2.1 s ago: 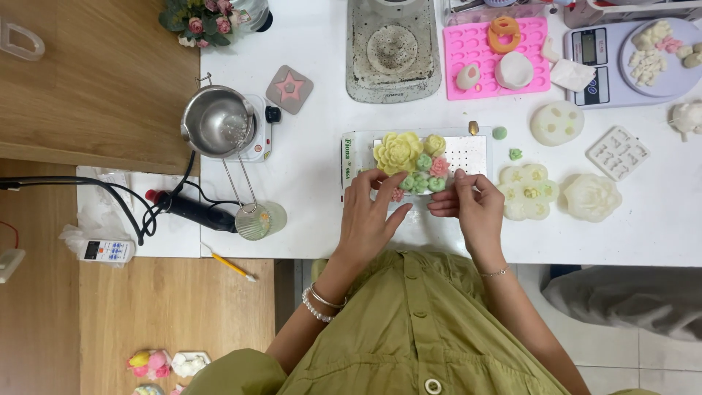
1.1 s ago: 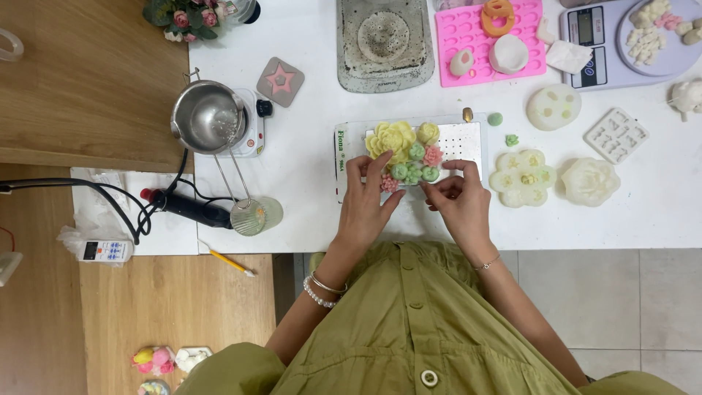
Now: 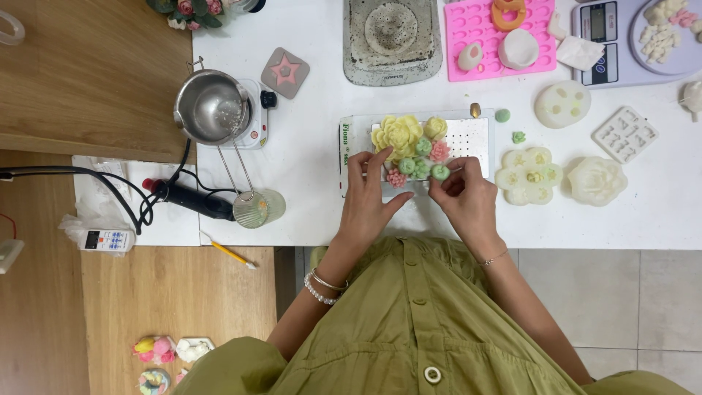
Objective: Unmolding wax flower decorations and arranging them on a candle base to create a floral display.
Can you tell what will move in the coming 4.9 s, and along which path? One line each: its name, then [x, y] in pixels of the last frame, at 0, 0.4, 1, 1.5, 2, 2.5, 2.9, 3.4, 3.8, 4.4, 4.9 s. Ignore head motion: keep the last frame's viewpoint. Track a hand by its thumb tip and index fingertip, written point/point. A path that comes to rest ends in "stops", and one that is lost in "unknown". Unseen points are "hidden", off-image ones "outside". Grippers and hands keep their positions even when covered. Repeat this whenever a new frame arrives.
small round green wax succulent: [440, 172] [460, 161] [479, 140] [458, 106] [462, 107] [454, 171] [442, 174] [443, 171] stops
left hand: [410, 195]/[388, 148] [412, 191]/[387, 145] [416, 189]/[390, 144] [417, 189]/[392, 146] [423, 193]/[393, 149] [420, 160]/[408, 136] [424, 147]/[418, 135] [422, 149]/[417, 138] [425, 149]/[420, 137] [431, 158]/[423, 136] [393, 156]/[388, 142]
right hand: [433, 180]/[452, 169] [451, 169]/[471, 155] [472, 143]/[488, 136] [456, 112]/[460, 107] [460, 113]/[467, 109] [447, 181]/[464, 168] [438, 182]/[451, 169] [440, 183]/[458, 163] [440, 181]/[451, 168] [439, 184]/[446, 170] [441, 182]/[445, 174]

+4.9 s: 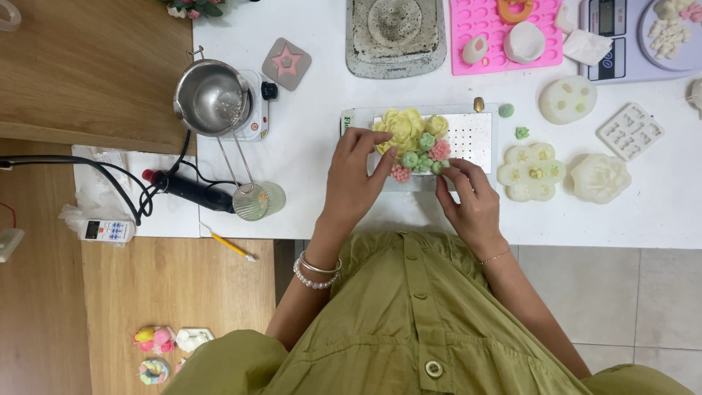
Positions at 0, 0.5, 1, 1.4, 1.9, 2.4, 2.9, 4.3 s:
small round green wax succulent: [439, 166] [438, 166] [436, 165] [436, 166] [469, 155] stops
small green wax rosette: [427, 142] [427, 142] [427, 142] [427, 142] [427, 142] [423, 139] [467, 130] [468, 126]
small round green wax succulent: [409, 159] [409, 159] [409, 159] [409, 159] [409, 162] [385, 150] [397, 188] hidden
pink wax cluster succulent: [400, 172] [398, 173] [395, 170] [397, 169] [398, 193] [399, 217] stops
left hand: [392, 151]/[388, 137] [412, 190]/[388, 148] [396, 181]/[388, 152] [398, 181]/[385, 163] [414, 173]/[403, 154] [394, 161]/[378, 147] [404, 197]/[390, 187] [426, 163]/[413, 123]
right hand: [441, 178]/[445, 170] [438, 179]/[443, 168] [435, 177]/[441, 167] [433, 175]/[443, 163] [463, 165]/[472, 152] [432, 153]/[420, 122] [457, 145]/[473, 122] [538, 164]/[546, 156]

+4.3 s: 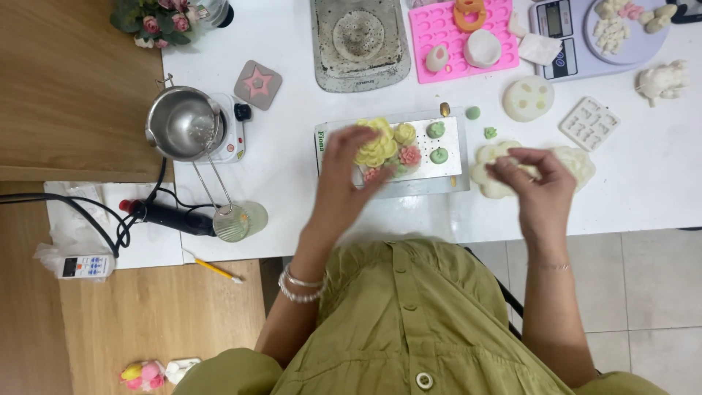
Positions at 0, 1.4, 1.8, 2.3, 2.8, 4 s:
large yellow wax flower: [375, 142] [375, 142] [371, 148] [316, 138] [345, 162] [406, 143]
green wax cluster succulent: [395, 167] [395, 167] [395, 167] [395, 167] hidden [437, 188]
left hand: [394, 169]/[378, 132] [379, 180]/[352, 122] [378, 184]/[371, 113] [343, 156]/[304, 122] [368, 183]/[327, 144] [400, 180]/[417, 120]
right hand: [502, 162]/[508, 154] [433, 78]/[437, 75] [436, 121]/[435, 108] [403, 176]/[418, 143] [396, 184]/[384, 163] [434, 198]/[439, 174]

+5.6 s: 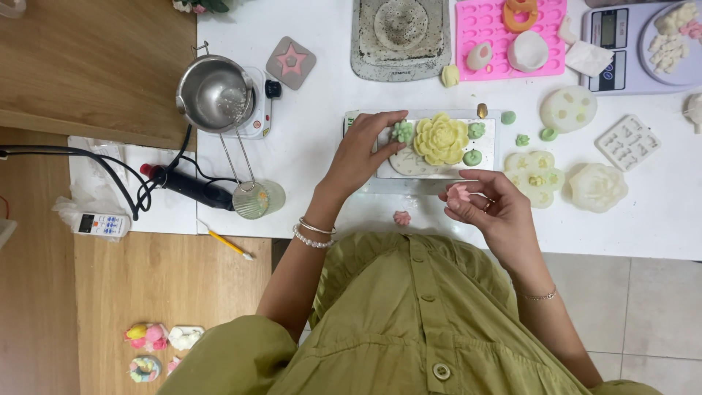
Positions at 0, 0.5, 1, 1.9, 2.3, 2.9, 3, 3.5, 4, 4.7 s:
small green wax rosette: [476, 131] [476, 131] [476, 131] [476, 131] [476, 131] [476, 131] [476, 131] [476, 131] [487, 133] [426, 159]
pink wax rosette: [457, 195] [458, 191] [409, 171] [400, 150] [404, 144] [410, 146] stops
pink wax cluster succulent: [401, 218] [401, 218] [401, 218] [401, 218] [396, 212] [453, 214] [449, 218] [412, 195] [379, 158] [398, 149]
left hand: [401, 146]/[404, 114] [405, 149]/[407, 116] [404, 178]/[407, 160] [398, 157]/[391, 146] [401, 154]/[394, 144] [437, 226]/[437, 178] [444, 230]/[450, 198] [414, 203]/[415, 203] [381, 170]/[384, 165] [406, 165]/[403, 147]
right hand: [457, 199]/[461, 173] [448, 203]/[459, 179] [406, 184]/[417, 144] [418, 222]/[410, 194] [399, 224]/[395, 195] [453, 224]/[454, 204] [449, 224]/[449, 201] [497, 140]/[504, 107] [483, 143]/[497, 131] [427, 172]/[431, 154]

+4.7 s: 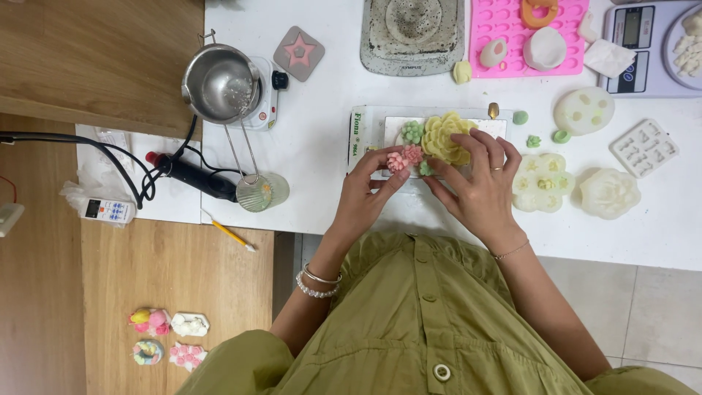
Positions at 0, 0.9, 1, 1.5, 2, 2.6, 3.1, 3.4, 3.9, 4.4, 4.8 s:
pink wax cluster succulent: [396, 161] [436, 199] [441, 198] [447, 178] [446, 172] [443, 172] [443, 172] [444, 171] [441, 172] [451, 173] [453, 175]
left hand: [406, 173]/[404, 154] [434, 217]/[436, 181] [436, 216]/[438, 180] [417, 186]/[411, 159] [423, 183]/[414, 153] [427, 177]/[424, 155] [425, 175]/[425, 154] [426, 176]/[425, 153] [492, 111]/[499, 83] [484, 139]/[480, 121] [483, 140]/[481, 119]
right hand: [429, 180]/[433, 162] [448, 211]/[454, 185] [444, 211]/[443, 196] [457, 183]/[454, 180] [459, 178]/[451, 179] [457, 177]/[452, 176] [462, 178]/[454, 175] [459, 180]/[454, 176] [453, 179]/[443, 180] [462, 179]/[452, 182] [463, 179]/[452, 181]

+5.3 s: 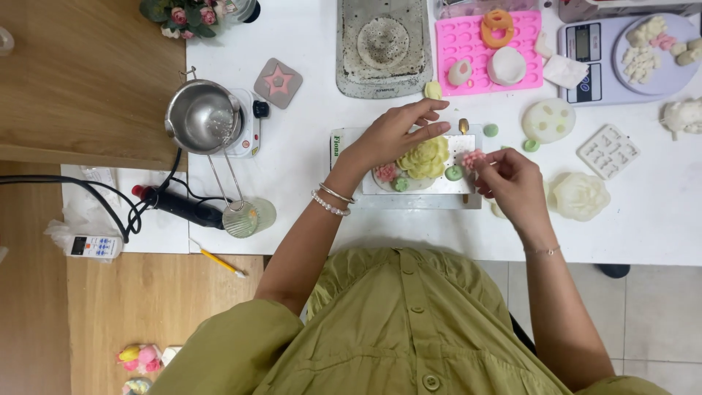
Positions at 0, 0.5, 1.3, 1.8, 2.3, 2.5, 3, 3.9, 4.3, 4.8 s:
pink wax cluster succulent: [473, 160] [420, 170] stops
steel melting pot with wire handle: [204, 116] [204, 116] [242, 111] [240, 121] [240, 121] [240, 121] [241, 135] [230, 132] [225, 134] [216, 137]
small white hot plate with black knob: [238, 124] [238, 124] [238, 124] [238, 124] [238, 124] [238, 124] [232, 145] [215, 148] [213, 150] [204, 152]
left hand: [447, 129]/[448, 108] [304, 203]/[302, 214] [124, 255]/[110, 245] outside [146, 256]/[148, 251] [147, 256]/[151, 251] [180, 189]/[189, 187] [218, 211]/[197, 198] stops
right hand: [487, 162]/[486, 163] [492, 121]/[491, 144] [234, 180]/[238, 180] [255, 150]/[256, 145] [274, 130]/[266, 112] [269, 131]/[266, 117] [276, 151]/[279, 138] [279, 136]/[279, 138] [282, 133]/[280, 146] [286, 131]/[284, 152]

